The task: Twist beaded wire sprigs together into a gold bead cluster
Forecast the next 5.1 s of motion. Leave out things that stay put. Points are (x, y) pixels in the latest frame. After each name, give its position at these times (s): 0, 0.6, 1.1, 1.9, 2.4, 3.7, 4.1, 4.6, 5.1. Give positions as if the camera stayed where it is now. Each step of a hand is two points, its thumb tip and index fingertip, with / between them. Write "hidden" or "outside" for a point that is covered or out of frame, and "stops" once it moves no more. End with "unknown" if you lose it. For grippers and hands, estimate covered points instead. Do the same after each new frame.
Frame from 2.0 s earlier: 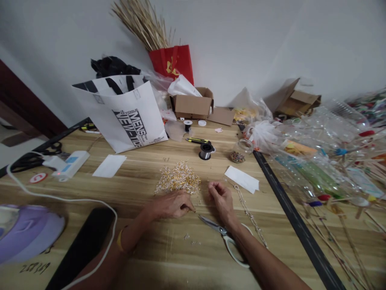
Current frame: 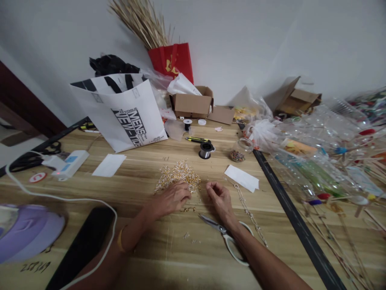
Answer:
left hand: (187, 198)/(188, 203) (189, 207)/(188, 211) (189, 210)/(189, 213) (187, 209)/(188, 212) (187, 206)/(189, 209) (186, 206)/(194, 206) stops
right hand: (207, 186)/(207, 189) (207, 186)/(207, 190) (207, 186)/(207, 191) (207, 186)/(207, 190) (207, 187)/(206, 190) (208, 185)/(208, 189) (212, 183)/(211, 187) (215, 182)/(214, 186) (217, 181)/(217, 185)

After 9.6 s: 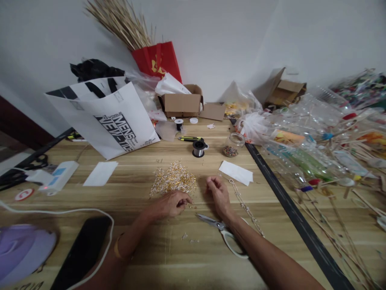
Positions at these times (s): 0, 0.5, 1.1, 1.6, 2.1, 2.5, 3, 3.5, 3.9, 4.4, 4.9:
gold beaded wire sprig: (191, 205) (192, 206) (193, 205) (193, 205) (193, 205) (194, 205) (194, 205) (192, 204) (190, 198) (193, 193) (194, 196)
left hand: (182, 206)/(191, 205) (185, 205)/(194, 209) (186, 208)/(190, 208) (188, 206)/(190, 208) (191, 205)/(195, 206) (191, 206)/(196, 208) (190, 206)/(194, 208) (185, 206)/(190, 205) (188, 208)/(191, 210) (191, 206)/(190, 199) (194, 204)/(190, 205)
right hand: (208, 179)/(208, 184) (208, 179)/(208, 185) (208, 179)/(208, 185) (207, 179)/(207, 185) (207, 179)/(207, 185) (207, 179)/(207, 185) (207, 179)/(207, 185) (203, 182)/(204, 187) (193, 196)/(190, 198) (195, 191)/(195, 195) (202, 183)/(203, 187)

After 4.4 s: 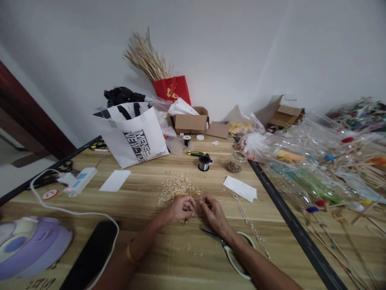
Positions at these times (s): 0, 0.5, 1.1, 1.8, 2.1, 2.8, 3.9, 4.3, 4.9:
left hand: (196, 217)/(195, 209) (199, 214)/(195, 216) (198, 208)/(194, 211) (199, 210)/(195, 213) stops
right hand: (200, 202)/(200, 206) (207, 195)/(208, 199) (202, 205)/(199, 207) (202, 202)/(201, 206) (204, 198)/(204, 203) (202, 201)/(202, 205) (202, 206)/(198, 207) (198, 213)/(191, 212) (198, 208)/(195, 210)

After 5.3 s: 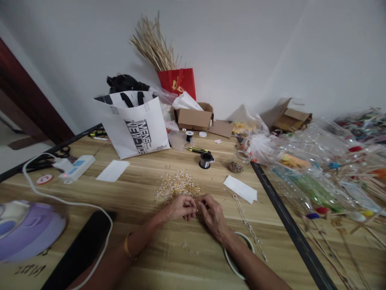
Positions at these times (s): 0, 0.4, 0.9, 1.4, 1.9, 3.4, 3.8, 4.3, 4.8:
left hand: (201, 211)/(195, 212) (201, 207)/(196, 213) (200, 211)/(195, 213) (200, 210)/(196, 212) (200, 212)/(194, 212) (199, 205)/(193, 206) (200, 207)/(194, 208) (200, 209)/(194, 209) (198, 204)/(194, 206)

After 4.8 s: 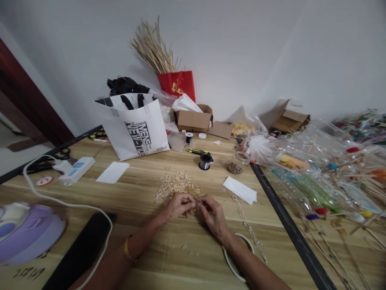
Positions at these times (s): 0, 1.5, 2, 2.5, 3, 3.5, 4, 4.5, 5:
left hand: (198, 205)/(194, 207) (198, 205)/(194, 207) (198, 206)/(195, 208) (193, 205)/(196, 208) (192, 205)/(196, 207) (195, 205)/(197, 203) (196, 203)/(195, 210) (196, 200)/(194, 206) (195, 196)/(192, 202)

